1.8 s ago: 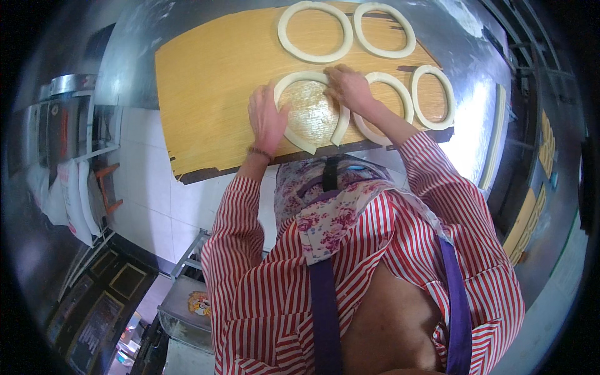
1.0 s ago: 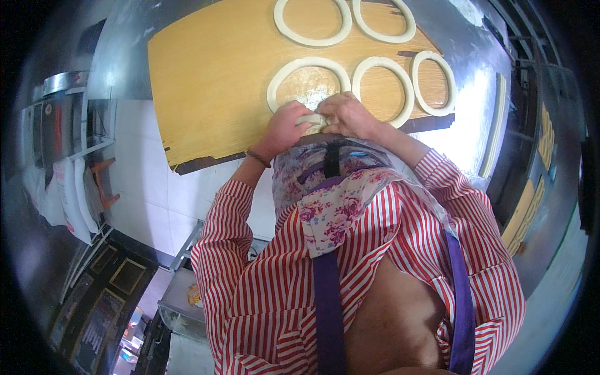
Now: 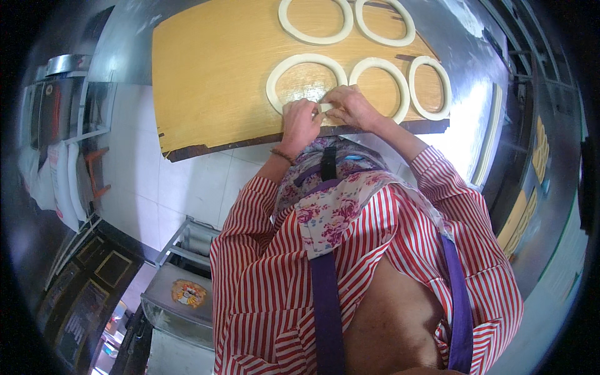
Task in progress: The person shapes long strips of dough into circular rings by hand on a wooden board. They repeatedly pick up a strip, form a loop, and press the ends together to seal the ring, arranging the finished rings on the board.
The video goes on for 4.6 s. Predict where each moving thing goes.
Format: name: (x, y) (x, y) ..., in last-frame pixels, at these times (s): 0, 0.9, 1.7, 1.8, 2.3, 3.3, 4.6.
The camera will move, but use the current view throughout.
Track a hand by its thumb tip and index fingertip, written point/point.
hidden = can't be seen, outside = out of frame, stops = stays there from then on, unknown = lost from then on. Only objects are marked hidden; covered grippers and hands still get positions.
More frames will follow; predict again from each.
left hand: (321, 117)/(316, 110) (312, 120)/(312, 114) (317, 111)/(313, 110) (317, 111)/(312, 111) (309, 115)/(309, 102) (311, 114)/(309, 108) (301, 109)/(303, 94)

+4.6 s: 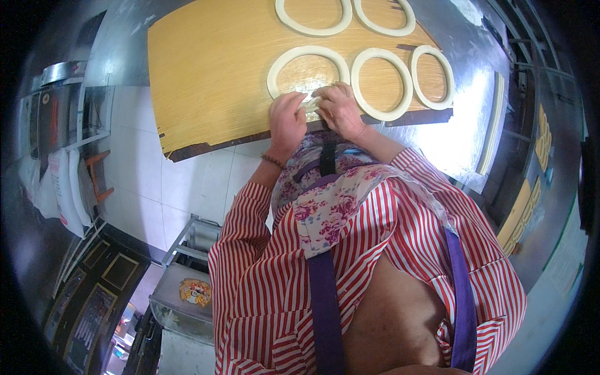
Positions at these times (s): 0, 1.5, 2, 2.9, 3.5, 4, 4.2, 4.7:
pale dough strip: (308, 50) (309, 45) (306, 47) (319, 45) (315, 132) (322, 127) (324, 124) (257, 137)
left hand: (302, 109)/(304, 93) (305, 98)/(311, 77) (317, 106)/(314, 91) (274, 89)/(276, 75) (300, 72)/(295, 60) (309, 73)/(307, 62) (311, 82)/(309, 72) (229, 110)/(225, 100)
right hand: (320, 111)/(321, 106) (320, 109)/(317, 101) (346, 102)/(341, 88) (353, 70)/(350, 58) (331, 83)/(334, 73) (349, 92)/(352, 70) (388, 119)/(397, 101) (446, 129)/(457, 126)

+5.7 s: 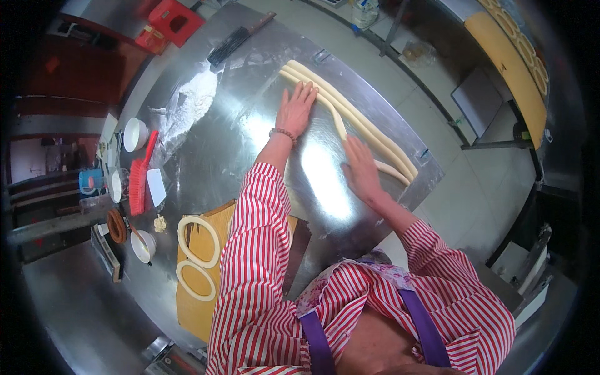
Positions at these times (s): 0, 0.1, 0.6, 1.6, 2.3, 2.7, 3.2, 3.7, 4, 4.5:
pale dough strip: (337, 118) (343, 124) (343, 142) (200, 162) (199, 156) (200, 153) (199, 153) stops
left hand: (301, 110)/(313, 90) (303, 113)/(312, 98) (293, 132)/(289, 127) (210, 215)/(195, 208) (215, 211)/(207, 206) (224, 206)/(222, 201) (214, 198)/(212, 190) (221, 194)/(218, 189) (225, 188)/(220, 187) (221, 197)/(215, 192)
right hand: (345, 168)/(346, 145) (375, 181)/(375, 163) (391, 177)/(387, 171) (235, 169)/(231, 156) (240, 179)/(231, 177) (233, 187)/(228, 182) (216, 197)/(215, 180) (229, 183)/(220, 182) (221, 186)/(215, 180) (219, 186)/(217, 182)

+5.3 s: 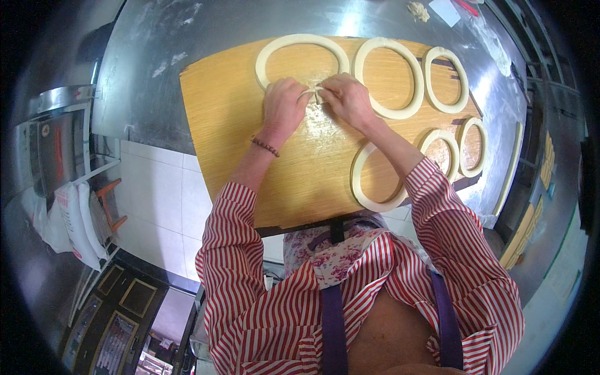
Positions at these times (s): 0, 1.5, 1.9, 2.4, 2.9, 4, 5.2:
pale dough strip: (303, 38) (304, 39) (305, 40) (304, 40) (304, 41) (312, 42) (315, 122)
left hand: (311, 94)/(304, 92) (308, 105)/(308, 96) (312, 100)/(309, 96) (315, 99)/(311, 95) (299, 101)/(305, 83) (281, 71)/(267, 56) (312, 65)/(310, 52)
right hand: (324, 92)/(324, 91) (329, 107)/(325, 96) (328, 96)/(325, 92) (323, 100)/(321, 95) (319, 102)/(318, 95) (337, 58)/(341, 51) (349, 93)/(345, 82)

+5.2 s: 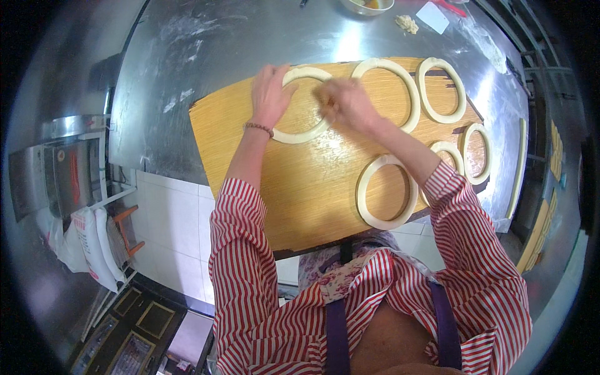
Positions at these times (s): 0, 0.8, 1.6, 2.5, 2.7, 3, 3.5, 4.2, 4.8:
pale dough strip: (296, 138) (301, 138) (320, 117) (293, 130) (219, 349) stops
pale dough strip: hidden hidden hidden hidden hidden hidden (557, 252) (485, 130) (513, 121)
left hand: (293, 84)/(290, 71) (314, 89)/(321, 67) (366, 333)/(400, 334) (378, 371)/outside (438, 355)/(463, 357) (484, 356)/(496, 356) (495, 364)/(506, 364) (512, 344)/(530, 343) (409, 63)/(420, 48)
right hand: (329, 106)/(323, 96) (325, 85)/(325, 70) (260, 108)/(265, 96) (325, 112)/(323, 102) (358, 137)/(353, 123) (443, 201)/(441, 185) (457, 199)/(456, 184) (438, 126)/(448, 107) (428, 138)/(440, 116)

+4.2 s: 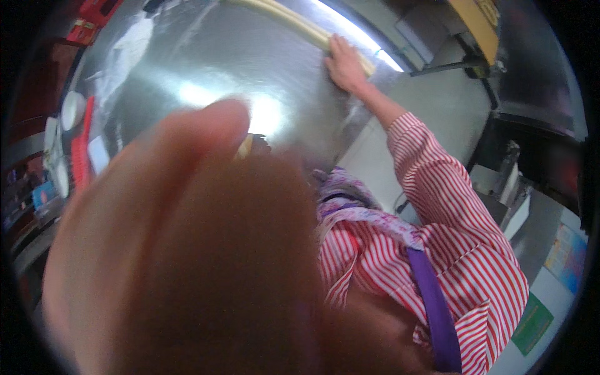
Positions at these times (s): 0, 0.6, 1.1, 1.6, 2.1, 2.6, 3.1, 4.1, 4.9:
pale dough strip: (298, 26) outside (252, 2) (150, 137) (140, 297) (121, 261) (118, 261) (97, 264) (100, 255)
left hand: (263, 231)/(386, 260) (272, 19)/(278, 3) (237, 21)/(250, 10) (197, 122)/(185, 122) (201, 238)/(200, 237) (193, 212)/(181, 212) (192, 208)/(180, 208) (210, 218)/(201, 203) (200, 196)/(194, 185)
right hand: (326, 61)/(331, 41) (310, 74)/(313, 49) (324, 86)/(323, 77) (329, 89)/(330, 96) (228, 168)/(231, 160) (201, 186)/(192, 171) (197, 173)/(193, 158) (217, 194)/(210, 192) (220, 174)/(206, 178)

